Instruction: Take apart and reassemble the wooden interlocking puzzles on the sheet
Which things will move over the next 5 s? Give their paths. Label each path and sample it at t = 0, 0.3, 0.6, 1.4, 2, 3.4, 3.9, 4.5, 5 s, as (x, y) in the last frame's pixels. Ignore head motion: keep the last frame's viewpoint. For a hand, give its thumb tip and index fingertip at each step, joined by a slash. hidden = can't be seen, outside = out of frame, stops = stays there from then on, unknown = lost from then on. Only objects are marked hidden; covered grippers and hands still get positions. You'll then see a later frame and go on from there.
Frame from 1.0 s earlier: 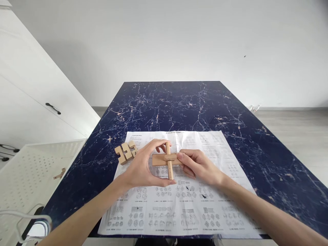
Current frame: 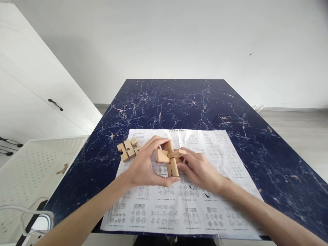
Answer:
notched wooden puzzle slat with dark mark: (172, 161) (172, 160) (172, 162) (168, 152) (172, 162) (169, 167) (169, 164) (172, 163) (181, 164)
wooden puzzle slat with central slot: (165, 156) (165, 155) (165, 155) (166, 146) (171, 155) (173, 149) (171, 146) (173, 145) (189, 133)
wooden puzzle slat with side notch: (177, 154) (177, 152) (177, 152) (179, 141) (176, 143) stops
left hand: (177, 181)/(173, 145) (179, 181)/(174, 145) (179, 184)/(175, 147) (176, 168)/(169, 139) (178, 179)/(174, 151) (171, 161)/(171, 166) (170, 159)/(170, 166) (171, 159)/(174, 167) (183, 161)/(182, 169)
right hand: (177, 162)/(179, 168) (177, 160)/(178, 165) (177, 160)/(178, 164) (185, 146)/(183, 144) (182, 156)/(178, 151) (182, 151)/(185, 155) (180, 148)/(182, 152) (183, 146)/(184, 150) (196, 133)/(198, 140)

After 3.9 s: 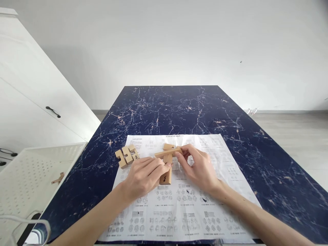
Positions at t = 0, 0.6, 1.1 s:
notched wooden puzzle slat with dark mark: (167, 169) (169, 169) (178, 169)
wooden puzzle slat with central slot: (169, 152) (171, 151) (185, 138)
left hand: (167, 165)/(167, 172) (169, 165)/(172, 172) (180, 166)/(179, 174)
right hand: (177, 153)/(179, 157) (179, 152)/(181, 155) (192, 138)/(194, 145)

